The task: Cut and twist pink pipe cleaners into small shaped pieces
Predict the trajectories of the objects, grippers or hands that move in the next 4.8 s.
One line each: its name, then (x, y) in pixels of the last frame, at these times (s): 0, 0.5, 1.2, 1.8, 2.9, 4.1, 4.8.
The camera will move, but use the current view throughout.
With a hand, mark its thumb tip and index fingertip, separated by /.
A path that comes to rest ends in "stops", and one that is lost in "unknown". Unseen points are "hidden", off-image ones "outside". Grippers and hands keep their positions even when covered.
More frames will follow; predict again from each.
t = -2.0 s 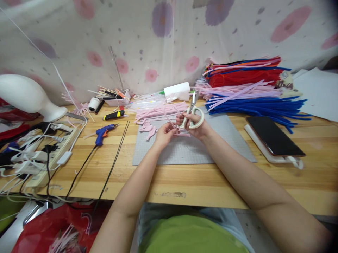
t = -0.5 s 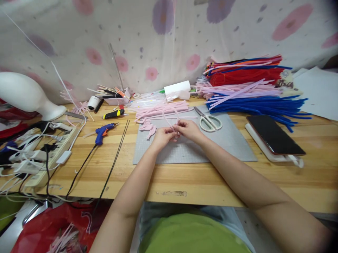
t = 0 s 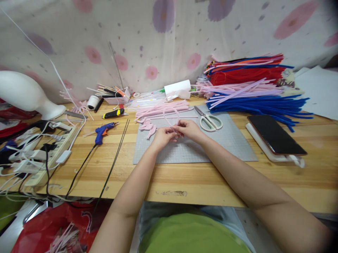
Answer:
pink pipe cleaner: (171, 116) (171, 116) (150, 112) (170, 115) (170, 115) (183, 124) (155, 114)
left hand: (179, 134)/(179, 134) (179, 133)/(179, 132) (163, 122)/(162, 123) (179, 134)/(179, 132) (175, 134)/(179, 131) (175, 138)/(176, 129) (154, 129)/(154, 124)
right hand: (172, 127)/(176, 130) (172, 124)/(176, 127) (188, 109)/(188, 114) (173, 128)/(172, 130) (172, 131)/(170, 130) (187, 116)/(191, 116) (206, 121)/(209, 118)

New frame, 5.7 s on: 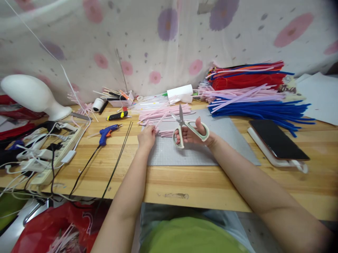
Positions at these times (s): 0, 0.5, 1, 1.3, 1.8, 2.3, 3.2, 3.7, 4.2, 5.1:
white-handled scissors: (185, 127) (186, 126) (190, 120) (188, 122) (207, 116) (208, 117) (209, 125) stops
pink pipe cleaner: (161, 120) (168, 123) (173, 119) (172, 120) (169, 119) (175, 125) (177, 123) (178, 125) (164, 127) (172, 121)
short pink pipe cleaner: (167, 136) (167, 136) (167, 136) (167, 136) (167, 136) (167, 136) (177, 127) (179, 130) (162, 126) (162, 126)
short pink pipe cleaner: (167, 131) (167, 131) (167, 131) (167, 131) (167, 131) (167, 131) (178, 125) (179, 127) (173, 126) (173, 126)
left hand: (154, 131)/(156, 128) (159, 131)/(161, 129) (163, 128)/(165, 127) (161, 128)/(163, 126) (160, 129)/(161, 127) (168, 132)/(168, 125) (166, 128)/(171, 125) (172, 129)/(171, 119) (150, 124)/(153, 124) (168, 130)/(170, 129)
right hand: (195, 116)/(179, 134) (199, 115)/(178, 133) (199, 111)/(184, 123) (184, 124)/(186, 127) (203, 119)/(208, 119) (209, 122)/(214, 115) (194, 124)/(188, 120) (186, 118)/(182, 118) (175, 121)/(172, 123) (182, 120)/(179, 119)

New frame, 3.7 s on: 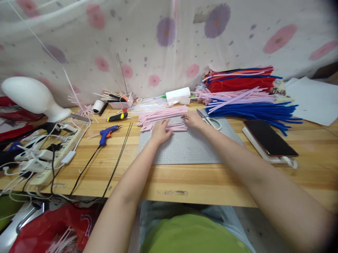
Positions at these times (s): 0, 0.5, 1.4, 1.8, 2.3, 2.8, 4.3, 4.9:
pink pipe cleaner: (177, 125) (164, 127) (171, 121) (172, 123) (172, 125) (175, 127) (170, 129) (171, 131)
short pink pipe cleaner: (178, 129) (163, 126) stops
short pink pipe cleaner: (178, 126) (171, 125) stops
left hand: (171, 130)/(171, 120) (150, 125)/(153, 124) (167, 130)/(169, 129) (163, 124)/(165, 120) (164, 120)/(167, 114) (174, 129)/(180, 132) (177, 135)/(179, 135) (178, 137)/(178, 139)
right hand: (185, 119)/(181, 119) (174, 122)/(171, 123) (181, 121)/(178, 119) (180, 125)/(180, 126) (177, 127)/(177, 128) (177, 124)/(179, 125) (167, 124)/(172, 126) (171, 129)/(168, 132)

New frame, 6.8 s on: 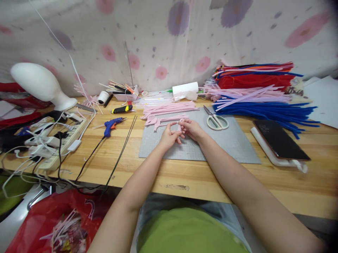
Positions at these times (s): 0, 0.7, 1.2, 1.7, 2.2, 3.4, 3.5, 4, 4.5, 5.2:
pink pipe cleaner: (181, 126) (179, 128) (179, 125) (180, 125) (181, 125) (186, 132) stops
short pink pipe cleaner: (169, 120) (169, 120) (169, 120) (169, 120) (169, 120) (178, 121) (178, 121) (179, 125) (178, 121) (179, 121)
left hand: (183, 131)/(177, 124) (180, 132)/(177, 123) (181, 131)/(178, 122) (181, 131)/(177, 121) (181, 130)/(178, 121) (169, 123)/(167, 123) (170, 124)/(168, 123) (177, 126)/(175, 128) (178, 127)/(176, 127) (181, 129)/(180, 130)
right hand: (178, 122)/(182, 125) (177, 119)/(179, 124) (179, 117)/(179, 121) (181, 115)/(178, 120) (182, 114)/(180, 120) (187, 125)/(188, 125) (189, 124)/(191, 121) (180, 126)/(179, 124) (182, 117)/(180, 121) (177, 118)/(177, 121)

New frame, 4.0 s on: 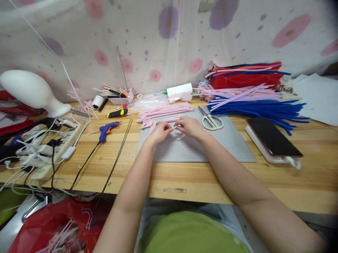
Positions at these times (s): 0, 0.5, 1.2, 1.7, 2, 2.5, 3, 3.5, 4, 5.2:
left hand: (173, 128)/(171, 131) (173, 129)/(172, 129) (177, 131)/(177, 132) (177, 132)/(176, 133) (175, 130)/(175, 132) (178, 134)/(181, 133) (181, 134)/(181, 134) (182, 136)/(181, 136) (181, 135)/(180, 136) (175, 130)/(176, 131)
right hand: (176, 128)/(175, 126) (177, 119)/(176, 123) (172, 120)/(172, 123) (171, 121)/(172, 124) (174, 125)/(172, 128) (176, 123)/(173, 126) (176, 120)/(174, 123) (177, 122)/(176, 125) (177, 120)/(176, 124) (180, 113)/(179, 118)

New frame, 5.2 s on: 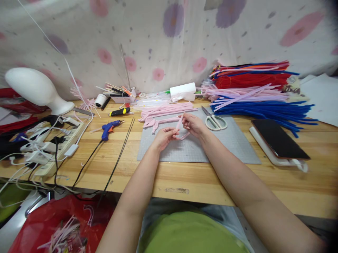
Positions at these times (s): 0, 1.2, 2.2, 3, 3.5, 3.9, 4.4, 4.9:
short pink pipe cleaner: (180, 123) (180, 131) (180, 131) hidden hidden hidden hidden hidden
short pink pipe cleaner: (170, 120) (178, 120) (180, 118) (179, 125) (176, 124) (177, 126) (181, 128) (181, 129)
left hand: (178, 130)/(179, 131) (170, 119)/(171, 119) (175, 116)/(176, 117) (179, 125)/(180, 127) (180, 127)/(181, 129) (180, 128)/(181, 130) (183, 131)/(183, 134) (182, 129)/(184, 131)
right hand: (183, 113)/(182, 117) (192, 115)/(190, 119) (185, 121)/(182, 115) (180, 118)/(180, 121) (175, 124)/(179, 126) (175, 125)/(178, 128) (183, 122)/(176, 126) (180, 118)/(177, 122)

